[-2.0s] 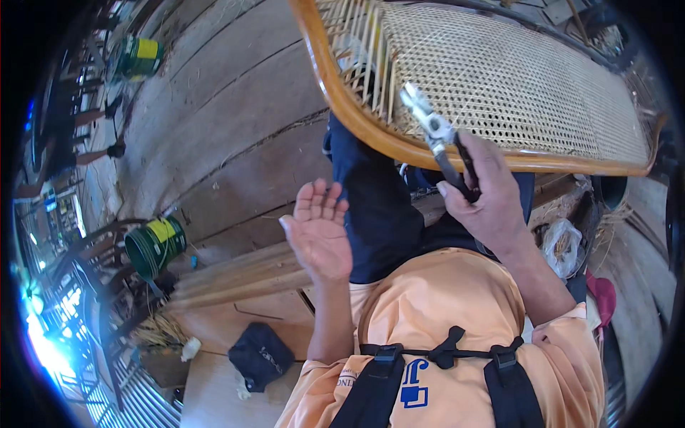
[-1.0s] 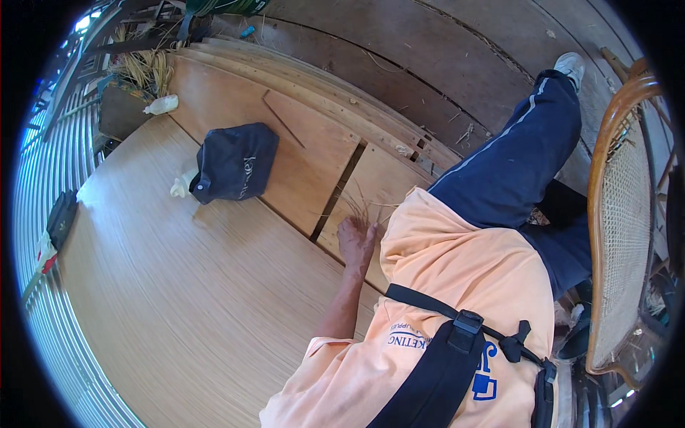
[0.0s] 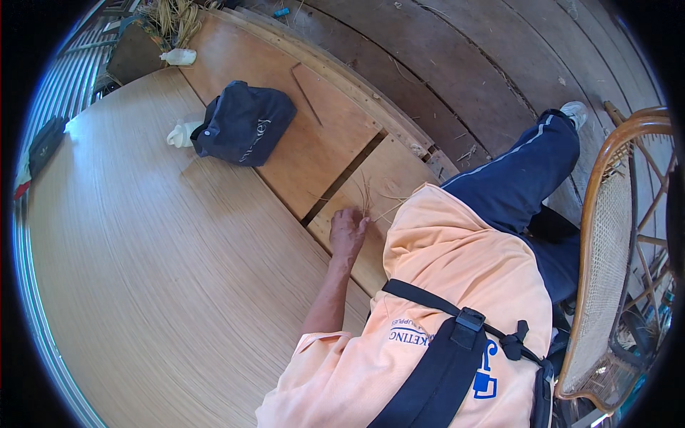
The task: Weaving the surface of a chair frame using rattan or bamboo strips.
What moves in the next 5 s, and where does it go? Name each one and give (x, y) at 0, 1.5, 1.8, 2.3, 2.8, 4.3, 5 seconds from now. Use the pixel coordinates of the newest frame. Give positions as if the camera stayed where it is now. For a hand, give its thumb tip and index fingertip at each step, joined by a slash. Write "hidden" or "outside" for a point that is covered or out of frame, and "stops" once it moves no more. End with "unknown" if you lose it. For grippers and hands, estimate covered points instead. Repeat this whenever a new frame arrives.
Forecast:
left hand: (363, 218)/(356, 215) (320, 198)/(320, 190) (348, 217)/(346, 214) (364, 205)/(360, 204) (375, 193)/(372, 191) (355, 227)/(352, 225) (357, 224)/(351, 222)
right hand: (544, 316)/(549, 312) (594, 212)/(593, 205) (595, 207)/(593, 200) (590, 205)/(589, 197) (582, 192)/(581, 184) (504, 127)/(498, 126) (504, 127)/(498, 127)

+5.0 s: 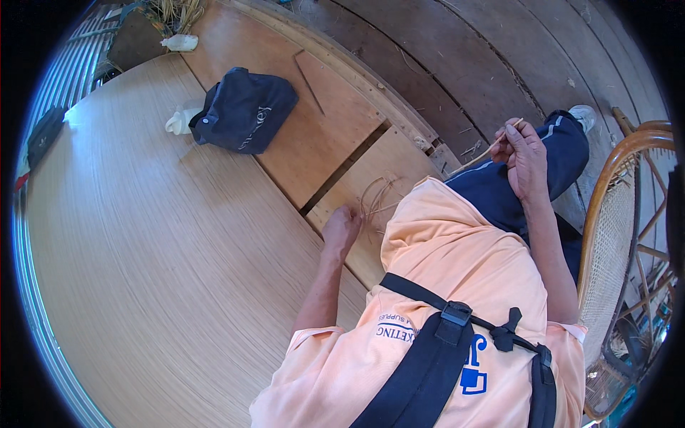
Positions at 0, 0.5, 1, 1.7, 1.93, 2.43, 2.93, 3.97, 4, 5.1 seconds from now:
short thin rattan strip: (484, 154) (485, 153) (471, 171) (572, 227) (579, 251) (563, 254) (563, 265) (573, 290) (572, 289) hidden
short thin rattan strip: (364, 195) (371, 187) (390, 183) (563, 223) (575, 245) (562, 244) (562, 257) hidden hidden hidden
left hand: (356, 215)/(351, 213) (372, 201)/(369, 200) (394, 160)/(392, 164) (583, 226)/(570, 230) (581, 245)/(570, 251) (573, 252)/(562, 252) (576, 271)/(564, 269) (586, 283)/(586, 283) (587, 279)/(587, 281) (574, 287)/(581, 283)
right hand: (512, 126)/(506, 125) (512, 127)/(507, 127) (486, 144)/(481, 149) (585, 233)/(587, 228) (586, 257)/(585, 249) (586, 262)/(586, 257) (580, 274)/(585, 271) (538, 327)/(539, 322) (541, 319)/(542, 315) (509, 261)/(506, 257)

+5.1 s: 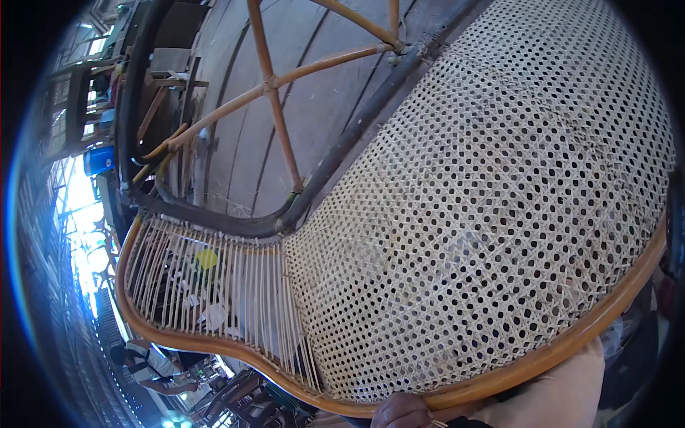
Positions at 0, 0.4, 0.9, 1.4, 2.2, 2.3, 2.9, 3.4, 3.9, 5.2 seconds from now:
short thin rattan strip: hidden hidden hidden hidden (447, 398) (447, 392) (531, 371) (534, 347) (538, 340) (542, 326)
short thin rattan strip: hidden hidden hidden hidden (444, 398) (444, 393) (529, 370) (532, 346) (537, 340) (540, 325)
white-tipped glue applicator stick: hidden hidden hidden hidden (596, 275) (603, 276) (582, 324) (581, 313) (587, 319) (600, 336)
left hand: (432, 417)/(422, 413) outside/(410, 419) (379, 423)/(377, 413) (439, 406)/(431, 401) (437, 400)/(434, 404) (436, 396)/(433, 400) (539, 368)/(540, 361) (553, 340)/(554, 337) (554, 332)/(551, 329) (549, 311)/(544, 303)
right hand: (539, 243)/(536, 244) (540, 234)/(538, 234) (537, 238)/(534, 238) (541, 231)/(539, 232) (600, 286)/(601, 280) (606, 291)/(607, 282) (580, 336)/(581, 324) (584, 332)/(584, 323) (588, 336)/(591, 324) (597, 354)/(596, 345)

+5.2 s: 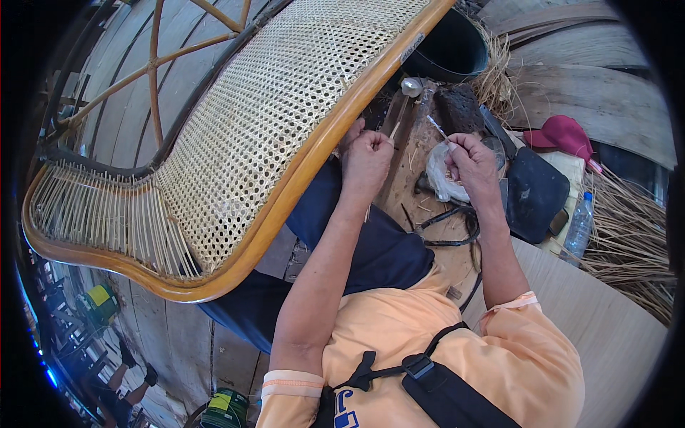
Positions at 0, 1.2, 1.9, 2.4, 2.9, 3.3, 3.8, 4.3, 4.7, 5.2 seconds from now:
short thin rattan strip: (385, 155) (386, 168) (401, 168) (391, 174) (388, 168) (383, 172) (397, 173) (411, 169) (394, 158) (390, 137)
short thin rattan strip: (383, 155) (384, 168) (399, 168) (389, 174) (386, 168) (381, 172) (392, 173) (399, 186) (381, 103) (384, 132)
white-tipped glue applicator stick: (440, 131) (421, 132) (427, 102) (430, 88) (439, 92) (419, 129) (440, 126) (452, 117) (444, 116) (434, 106)
left hand: (379, 135)/(374, 137) (397, 149)/(398, 154) (400, 166)/(395, 168) (401, 154)/(403, 157) (397, 145)/(398, 146) (393, 143)/(393, 143) (407, 139)/(407, 139) (420, 142)/(423, 145) (334, 103)/(339, 100) (356, 141)/(355, 130)
right hand: (451, 145)/(445, 143) (434, 145)/(427, 147) (419, 80)/(419, 80) (434, 79)/(433, 82) (452, 96)/(451, 93) (437, 135)/(435, 131) (435, 145)/(431, 136) (450, 132)/(440, 131) (441, 133)/(435, 131) (437, 119)/(427, 116)

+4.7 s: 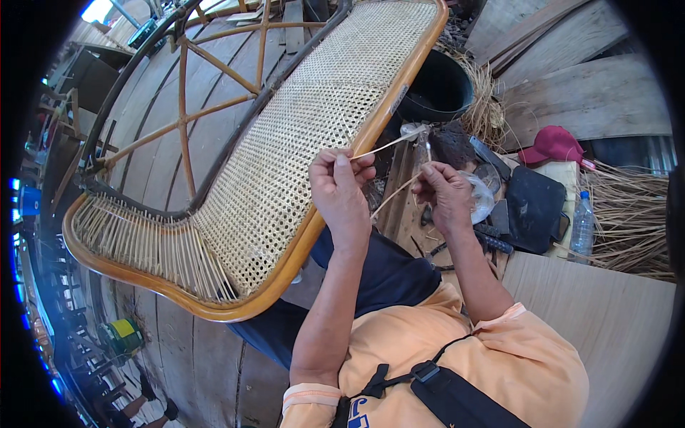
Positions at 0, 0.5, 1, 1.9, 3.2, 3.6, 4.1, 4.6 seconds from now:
short thin rattan strip: (394, 194) (388, 178) (405, 216) (399, 198) (394, 196) (382, 208) (375, 230) (352, 267)
short thin rattan strip: (375, 151) (380, 173) (348, 198) (389, 205) (391, 198) (380, 208) (373, 229) (347, 265)
white-tipped glue applicator stick: (429, 153) (419, 146) (429, 144) (414, 157) (433, 145) (409, 183) (420, 136) hidden
left hand: (340, 155)/(343, 153) (360, 182)/(358, 174) (349, 195)/(346, 179) (393, 207)/(392, 205) (391, 198)/(392, 196) (385, 186)/(388, 186) (379, 227)/(381, 218) (353, 261)/(349, 255)
right hand: (428, 167)/(424, 167) (422, 157)/(416, 155) (433, 167)/(430, 164) (413, 186)/(411, 183) (431, 174)/(427, 166) (421, 190)/(420, 187) (420, 140)/(426, 139) (457, 176)/(459, 175)

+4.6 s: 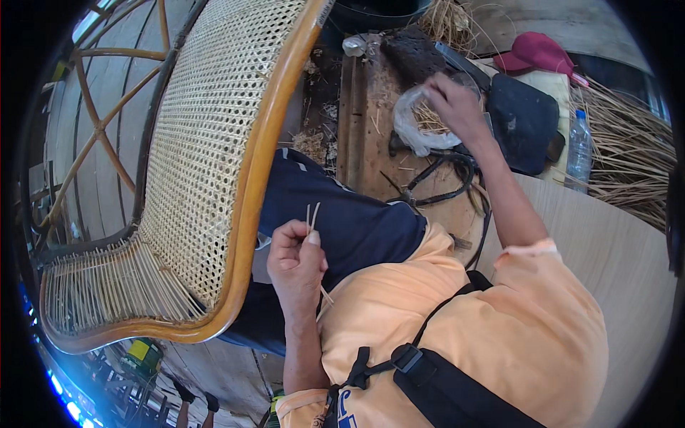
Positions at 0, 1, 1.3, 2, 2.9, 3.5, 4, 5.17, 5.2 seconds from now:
short thin rattan strip: (315, 241) (283, 273) (303, 255) (303, 306) (311, 327) (296, 332) (292, 334) (310, 281) (309, 281)
short thin rattan strip: (308, 241) (278, 279) (299, 257) (303, 310) (318, 351) hidden hidden (315, 292) (314, 291)
small dark knife: (460, 243) (460, 243) (445, 232) (296, 339) (294, 340) (282, 360) (288, 361) hidden hidden
left hand: (314, 233)/(307, 227) (277, 261)/(281, 262) (301, 252)/(306, 252) (306, 298)/(310, 294) (309, 339)/(316, 345) (299, 337)/(305, 341) (293, 342)/(299, 343) (323, 287)/(314, 287) (322, 288)/(314, 287)
right hand: (426, 92)/(428, 89) (453, 189)/(452, 182) (438, 246)/(438, 233) (319, 310)/(305, 291) (302, 283)/(295, 273) (308, 343)/(297, 329) (310, 351)/(294, 329) (332, 268)/(315, 264) (327, 267)/(310, 263)

